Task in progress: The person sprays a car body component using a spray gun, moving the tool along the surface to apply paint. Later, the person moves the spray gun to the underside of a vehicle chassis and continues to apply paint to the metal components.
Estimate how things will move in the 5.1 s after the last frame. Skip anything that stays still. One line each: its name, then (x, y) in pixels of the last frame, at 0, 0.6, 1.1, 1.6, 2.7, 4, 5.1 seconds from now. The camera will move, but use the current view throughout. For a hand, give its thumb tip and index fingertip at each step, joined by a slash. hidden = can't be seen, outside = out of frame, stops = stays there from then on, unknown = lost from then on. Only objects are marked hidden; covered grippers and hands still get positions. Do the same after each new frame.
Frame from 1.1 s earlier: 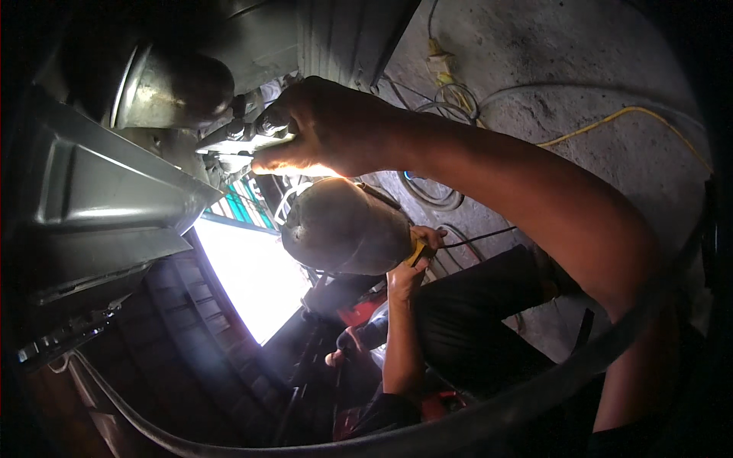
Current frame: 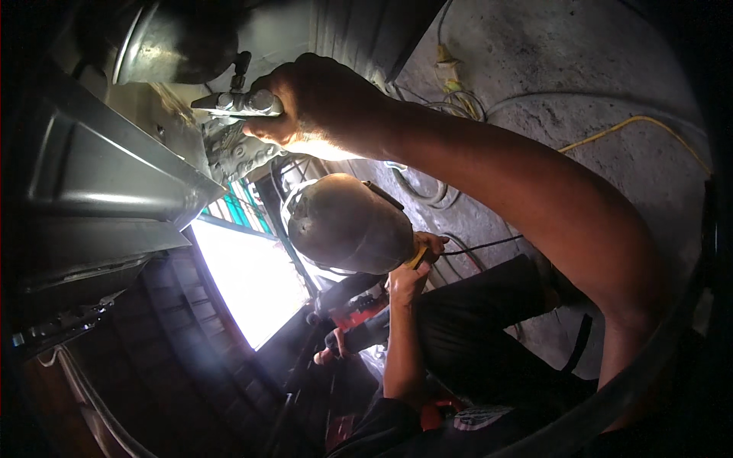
metal spray gun with paint cup: (233, 94) (234, 82) (248, 83) (278, 84) (280, 91) (250, 106) (270, 101)
dome work lamp with yellow handle: (350, 224) (366, 218) (375, 209) (386, 205) (402, 212) (387, 228) (399, 221)
left hand: (430, 267)/(426, 239) (434, 266)/(434, 238) (439, 264)/(438, 238) (443, 264)/(439, 233) (446, 259)/(446, 234) (450, 272)/(446, 247) (451, 265)/(446, 234)
right hand: (247, 136)/(277, 112) (252, 125)/(274, 98) (270, 120)/(283, 91) (305, 121)/(335, 99) (323, 129)/(322, 99) (278, 158)/(300, 123) (311, 153)/(313, 105)

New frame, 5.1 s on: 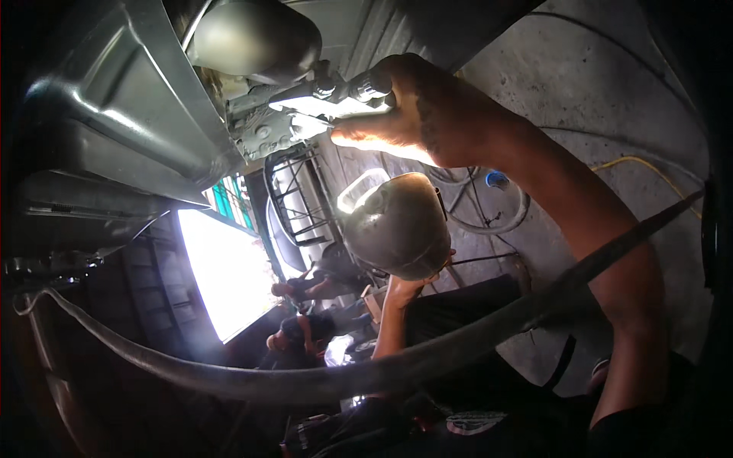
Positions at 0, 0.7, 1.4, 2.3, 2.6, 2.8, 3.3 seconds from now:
metal spray gun with paint cup: (320, 87) (332, 87) (321, 83) (303, 68) (308, 88) (303, 95) (354, 99)
dome work lamp with yellow handle: (396, 226) (389, 230) (390, 221) (379, 213) (378, 213) (371, 218) (430, 222)
right hand: (348, 141)/(356, 100) (359, 125)/(374, 110) (329, 122)/(351, 107) (308, 116)/(325, 95) (336, 152)/(314, 139) (334, 154)/(311, 141) (385, 151)/(373, 134)

